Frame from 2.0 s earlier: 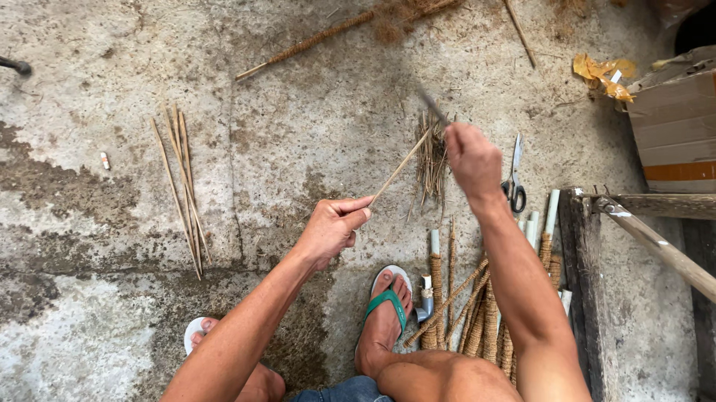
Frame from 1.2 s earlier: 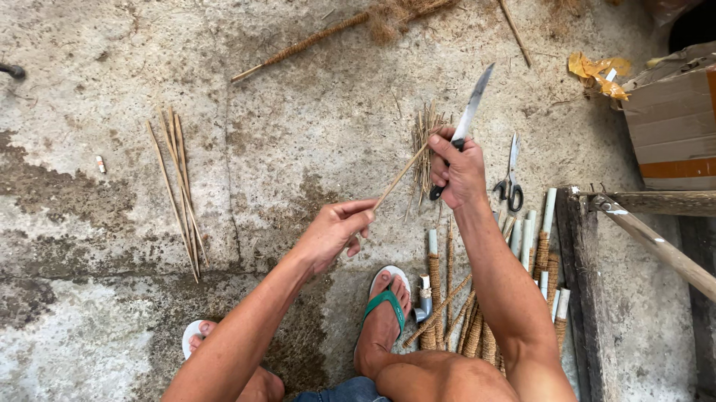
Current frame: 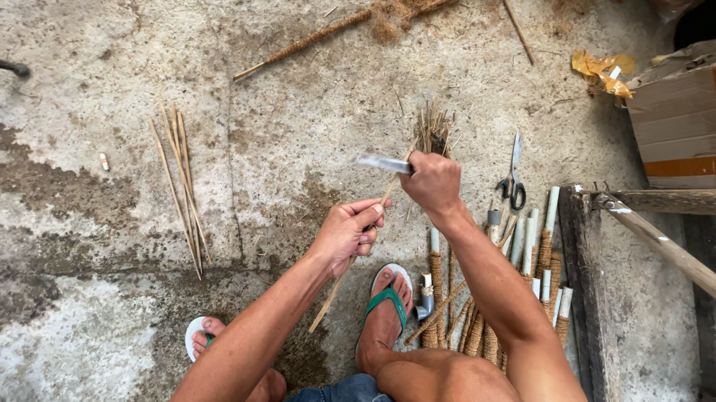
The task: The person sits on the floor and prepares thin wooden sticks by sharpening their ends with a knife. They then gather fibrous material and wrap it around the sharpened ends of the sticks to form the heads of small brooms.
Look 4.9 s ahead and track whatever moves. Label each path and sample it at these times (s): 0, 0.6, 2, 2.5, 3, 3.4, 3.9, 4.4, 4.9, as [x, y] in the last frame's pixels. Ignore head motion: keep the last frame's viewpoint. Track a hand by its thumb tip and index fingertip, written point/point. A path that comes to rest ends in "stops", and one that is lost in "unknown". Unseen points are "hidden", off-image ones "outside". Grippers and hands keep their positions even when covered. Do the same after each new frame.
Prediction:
black-handled knife: [401, 166] [458, 137] [422, 167] [495, 144] [462, 148] [364, 193] [448, 154] [471, 145] [472, 151]
single thin wooden stick: [367, 232] [361, 232] [264, 158] [234, 170] [207, 181] [207, 181] [207, 181] [207, 181] hidden
left hand: [379, 209]/[391, 204] [375, 208]/[390, 204] [305, 188]/[318, 176] [213, 214]/[219, 208] [313, 203]/[316, 192] [369, 188]/[373, 193] [304, 136]/[319, 146] [361, 186]/[359, 159] [218, 183]/[154, 182]
right hand: [410, 151]/[420, 168] [436, 147]/[438, 163] [404, 178]/[394, 175] [487, 154]/[497, 130] [455, 168]/[469, 151] [380, 214]/[382, 197] [455, 180]/[458, 169] [468, 162]/[476, 155] [422, 142]/[424, 138]

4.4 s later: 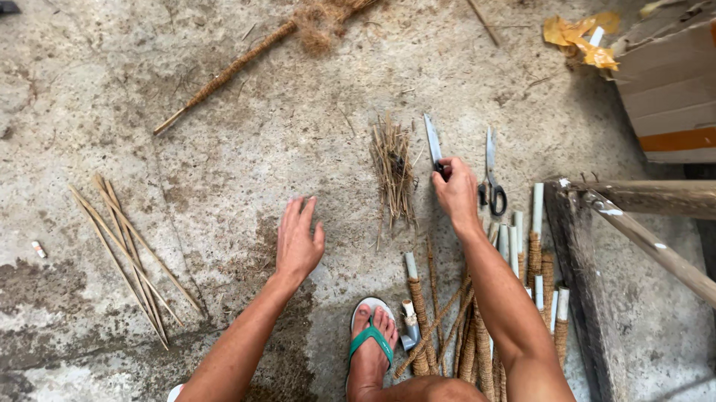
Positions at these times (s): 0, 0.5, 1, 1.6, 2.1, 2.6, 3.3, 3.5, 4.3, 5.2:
bunch of long thin wooden sticks: [129, 257] [129, 257] [149, 255] [258, 207] [353, 151] [361, 153] [355, 159] [357, 159] [329, 174] [289, 165]
left hand: [319, 225]/[311, 195] [165, 247]/[93, 264] [158, 260]/[150, 261] [262, 209]/[267, 200] [342, 178]/[351, 160] [349, 177]/[360, 165] [346, 184]/[357, 172] [350, 186]/[356, 171] [319, 205]/[325, 200] [283, 219]/[275, 199]
right hand: [435, 174]/[444, 164] [369, 178]/[371, 172] [318, 228]/[318, 221] [310, 225]/[303, 214] [361, 144]/[338, 125] [374, 150]/[353, 128] [363, 152]/[347, 141] [359, 153]/[346, 143] [328, 154]/[320, 152] [302, 185]/[310, 156]

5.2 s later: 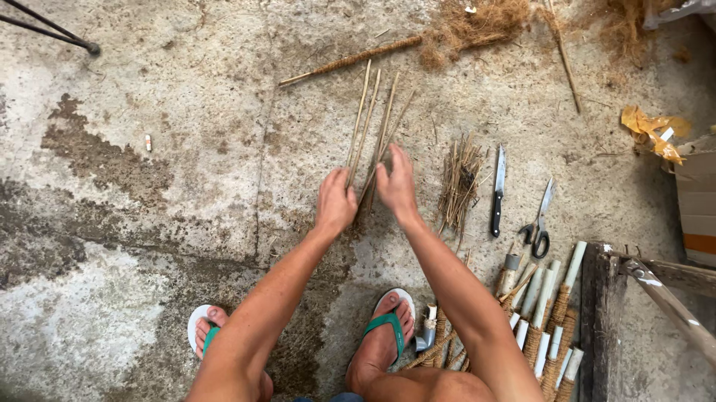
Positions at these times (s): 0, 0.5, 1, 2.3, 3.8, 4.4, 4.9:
bunch of long thin wooden sticks: [368, 151] [364, 147] [360, 138] [360, 138] [360, 138] [360, 138] [367, 150]
small twisted tuft of brown fiber: hidden hidden hidden hidden [659, 11] [336, 96] [302, 134]
left hand: [350, 192]/[348, 173] [351, 199]/[352, 178] [363, 196]/[371, 190] [472, 123]/[450, 102] [483, 120]/[456, 101] [345, 96]/[348, 91] [313, 132]/[313, 134]
right hand: [380, 167]/[393, 147] [358, 180]/[372, 156] [372, 210]/[369, 188] [609, 77]/[610, 73] [640, 57]/[645, 55] [374, 158]/[389, 145] [357, 148]/[372, 137]

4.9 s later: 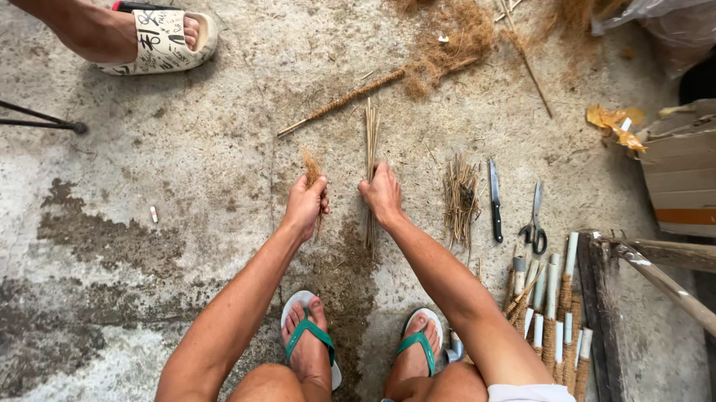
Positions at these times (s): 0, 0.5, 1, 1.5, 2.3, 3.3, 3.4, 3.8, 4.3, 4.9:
bunch of long thin wooden sticks: [370, 179] [381, 181] [394, 183] [461, 122] [449, 110] [449, 110] [449, 110] [449, 110] [452, 109] [464, 123]
bundle of wood shavings and splinters: [460, 198] [460, 198] [460, 198] [460, 198] [460, 198] [496, 202] [499, 200] [520, 206] [510, 193] [507, 187]
small twisted tuft of brown fiber: [313, 179] [312, 184] [283, 193] [273, 183] [366, 180] [434, 189] [441, 195] [432, 210] stops
left hand: [325, 176]/[324, 177] [323, 188]/[321, 190] [297, 196]/[297, 194] [292, 189]/[291, 192] [391, 186]/[381, 178] [445, 197]/[436, 188] [456, 205]/[441, 189] [451, 146]/[443, 109] [458, 127]/[450, 100] [457, 131]/[460, 121]
right hand: [366, 181]/[377, 169] [374, 181]/[387, 174] [392, 164]/[403, 164] [467, 105]/[473, 107] [440, 198]/[472, 175] [499, 178]/[503, 174] [506, 181]/[507, 179] [529, 190]/[532, 172] [516, 175]/[517, 159] [513, 168]/[513, 152]

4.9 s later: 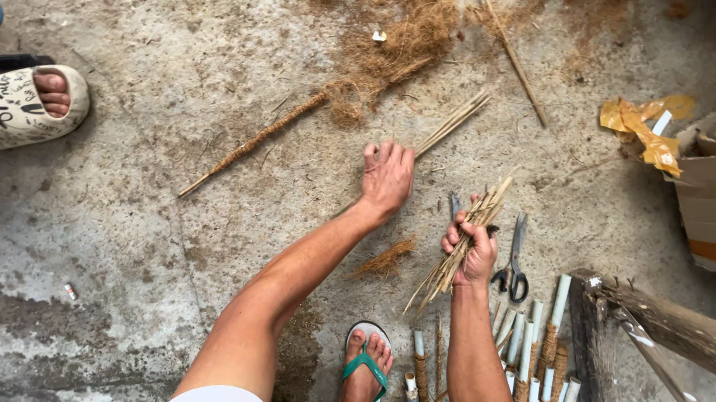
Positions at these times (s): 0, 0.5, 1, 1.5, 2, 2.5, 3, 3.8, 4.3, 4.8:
bundle of wood shavings and splinters: [467, 240] [459, 228] [439, 239] [423, 248] [375, 167] [366, 114] [352, 139] [361, 117] [341, 221] [347, 265]
stick wrapped in brown fiber: [254, 142] [253, 139] [240, 173] [233, 180] [256, 191] [258, 195] [251, 197] [215, 209] [249, 177] [271, 173]
left hand: [404, 167]/[408, 153] [257, 148]/[250, 134] [243, 159]/[255, 148] [229, 171]/[242, 153] [255, 190]/[267, 170] [251, 204]/[266, 183] [246, 210]/[257, 186] [206, 214]/[209, 193] [226, 221]/[226, 179] [236, 208]/[238, 171]
right hand: [468, 225]/[475, 196] [456, 215]/[463, 184] [436, 227]/[441, 194] [415, 240]/[418, 208] [357, 146]/[359, 132] [352, 78]/[353, 80] [325, 118]/[332, 121] [328, 96]/[341, 96] [301, 213]/[307, 211] [306, 263]/[314, 253]

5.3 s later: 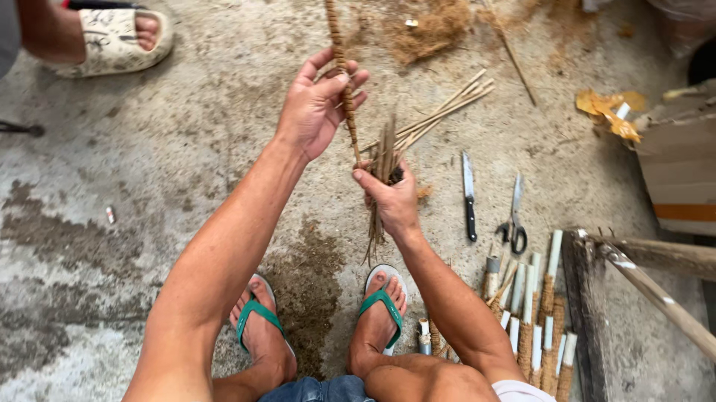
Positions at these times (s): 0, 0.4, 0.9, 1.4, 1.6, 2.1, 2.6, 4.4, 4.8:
bundle of wood shavings and splinters: [383, 184] [437, 181] [505, 184] [515, 190] [509, 183] [509, 80] outside hidden hidden
stick wrapped in brown fiber: [343, 78] [417, 93] [546, 122] [542, 146] [542, 146] [542, 146] [542, 146] hidden hidden
left hand: [342, 79]/[336, 50] [380, 94]/[363, 61] [363, 148]/[349, 133] [373, 163]/[364, 149] [391, 157]/[388, 148] [425, 99]/[424, 112] outside unknown
right hand: [358, 173]/[366, 166] [417, 163]/[424, 163] [507, 158]/[509, 161] [519, 170]/[528, 179] [520, 159]/[521, 164] [509, 44]/[508, 49] outside unknown

